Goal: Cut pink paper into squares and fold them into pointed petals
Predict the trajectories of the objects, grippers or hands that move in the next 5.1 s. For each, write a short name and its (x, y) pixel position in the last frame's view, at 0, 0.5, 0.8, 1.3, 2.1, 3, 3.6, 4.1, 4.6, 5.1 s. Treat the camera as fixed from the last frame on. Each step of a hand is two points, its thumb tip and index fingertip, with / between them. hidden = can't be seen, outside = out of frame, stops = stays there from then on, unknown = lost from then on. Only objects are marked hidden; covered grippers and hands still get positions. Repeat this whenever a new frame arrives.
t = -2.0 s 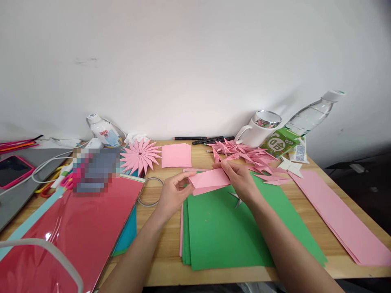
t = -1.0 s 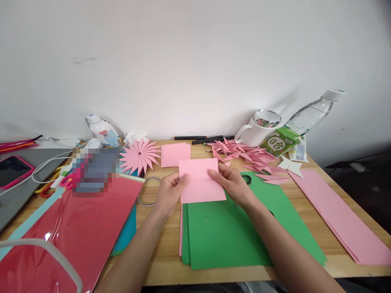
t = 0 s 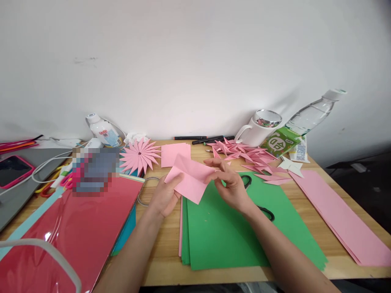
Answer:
pink paper square: (192, 177) (192, 178) (192, 178) (193, 174) (192, 171) (194, 173) (197, 174) (201, 172) stops
left hand: (187, 174)/(186, 168) (188, 173)/(187, 171) (191, 177)/(189, 173) (192, 178)/(188, 169) (194, 179)/(189, 166) (199, 184)/(194, 170) (198, 182)/(195, 176) (199, 183)/(197, 174) stops
right hand: (214, 178)/(206, 185) (199, 196)/(195, 189) (199, 199)/(198, 192) (199, 199)/(199, 192) (200, 190)/(201, 190) (199, 187)/(204, 164) (198, 189)/(199, 178) (200, 183)/(208, 182) stops

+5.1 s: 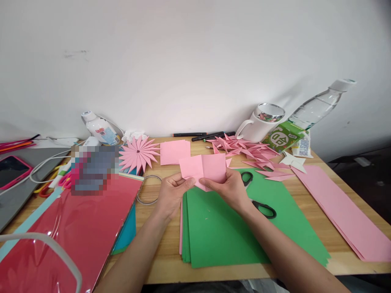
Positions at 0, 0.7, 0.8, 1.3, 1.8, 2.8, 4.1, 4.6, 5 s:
pink paper square: (203, 169) (201, 170) (201, 170) (199, 169) (197, 165) (200, 181) (198, 183) stops
left hand: (199, 180)/(198, 172) (199, 182)/(198, 175) (199, 183)/(197, 176) (200, 183)/(196, 176) (197, 179)/(193, 172) (196, 192)/(192, 179) (198, 211)/(199, 198) (202, 216)/(201, 202) (206, 218)/(201, 202)
right hand: (201, 180)/(209, 180) (200, 180)/(204, 176) (200, 180)/(204, 176) (197, 183)/(203, 170) (199, 184)/(203, 163) (209, 211)/(202, 210) (206, 208)/(208, 212) (210, 207)/(203, 206) (216, 194)/(208, 195)

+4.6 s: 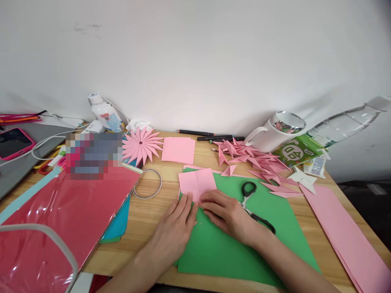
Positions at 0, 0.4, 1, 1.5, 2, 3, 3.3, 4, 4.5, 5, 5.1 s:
left hand: (196, 220)/(198, 204) (200, 222)/(198, 204) (194, 212)/(197, 200) (196, 204)/(197, 207) (198, 198)/(199, 201) (197, 195)/(203, 195) (196, 198)/(202, 197) (201, 202)/(203, 197) (199, 198)/(202, 195) (201, 202)/(203, 197) (201, 202)/(204, 198)
right hand: (206, 212)/(199, 210) (215, 200)/(206, 199) (228, 188)/(227, 188) (210, 199)/(207, 200) (208, 191)/(208, 195) (205, 199)/(200, 195) (204, 198)/(199, 194) (204, 197)/(200, 194) (205, 194)/(199, 192) stops

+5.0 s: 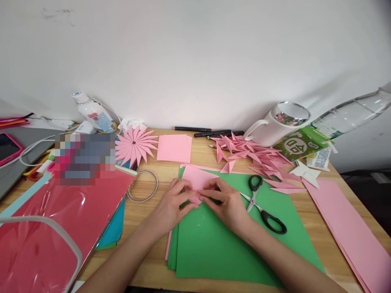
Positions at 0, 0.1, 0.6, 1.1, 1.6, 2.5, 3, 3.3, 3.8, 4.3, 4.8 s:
pink paper square: (199, 182) (199, 182) (198, 181) (198, 182) (198, 182) (200, 184) (201, 185) (202, 185) (198, 184) (202, 195) (200, 192)
left hand: (198, 205)/(200, 199) (198, 205)/(201, 199) (197, 204)/(202, 200) (197, 204)/(202, 199) (199, 202)/(201, 201) (199, 207)/(200, 206) (199, 208)/(201, 202) (195, 206)/(199, 203) (189, 202)/(194, 200) (194, 206)/(196, 203) (193, 207)/(197, 206)
right hand: (202, 195)/(197, 193) (202, 195)/(197, 192) (203, 195)/(201, 191) (204, 194)/(204, 197) (206, 194)/(205, 195) (203, 202)/(205, 208) (223, 189)/(225, 194) (230, 182)/(221, 179) (218, 191)/(207, 192) (206, 214)/(205, 214) (205, 199)/(205, 200)

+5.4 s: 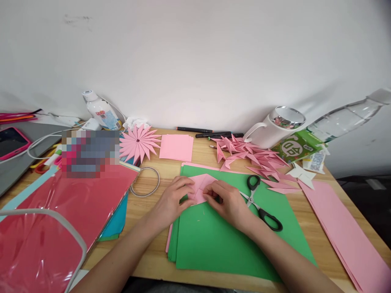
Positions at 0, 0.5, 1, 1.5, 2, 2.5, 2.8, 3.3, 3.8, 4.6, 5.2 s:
left hand: (196, 200)/(197, 197) (193, 197)/(199, 198) (197, 203)/(200, 199) (198, 219)/(202, 199) (198, 220)/(203, 202) (199, 220)/(203, 201) (198, 220)/(202, 203) (198, 221)/(204, 202) (199, 225)/(205, 201) (197, 225)/(207, 207) (196, 228)/(206, 207)
right hand: (207, 194)/(206, 198) (206, 194)/(201, 195) (207, 192)/(202, 194) (210, 188)/(208, 191) (209, 189)/(207, 191) (211, 204)/(212, 206) (210, 205)/(210, 206) (209, 204)/(209, 205) (209, 202)/(208, 203) (208, 200)/(209, 200) (208, 197)/(210, 196)

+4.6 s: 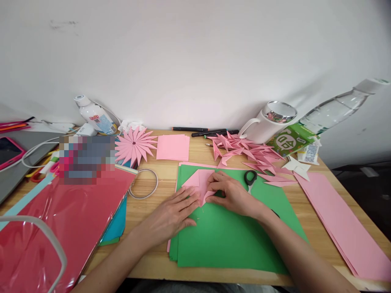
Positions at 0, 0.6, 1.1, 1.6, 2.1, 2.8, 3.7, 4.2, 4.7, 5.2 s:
left hand: (197, 224)/(205, 205) (196, 226)/(205, 205) (196, 221)/(202, 207) (196, 222)/(203, 208) (196, 223)/(204, 206) (199, 221)/(203, 207) (199, 220)/(203, 209) (200, 224)/(202, 208) (199, 225)/(201, 211) (177, 203)/(186, 196)
right hand: (207, 198)/(207, 198) (206, 195)/(208, 194) (206, 190)/(206, 189) (208, 189)/(205, 190) (208, 189)/(205, 190) (206, 189)/(208, 189) (216, 184)/(219, 187) (205, 198)/(209, 201) (217, 183)/(217, 184) (216, 189)/(208, 191)

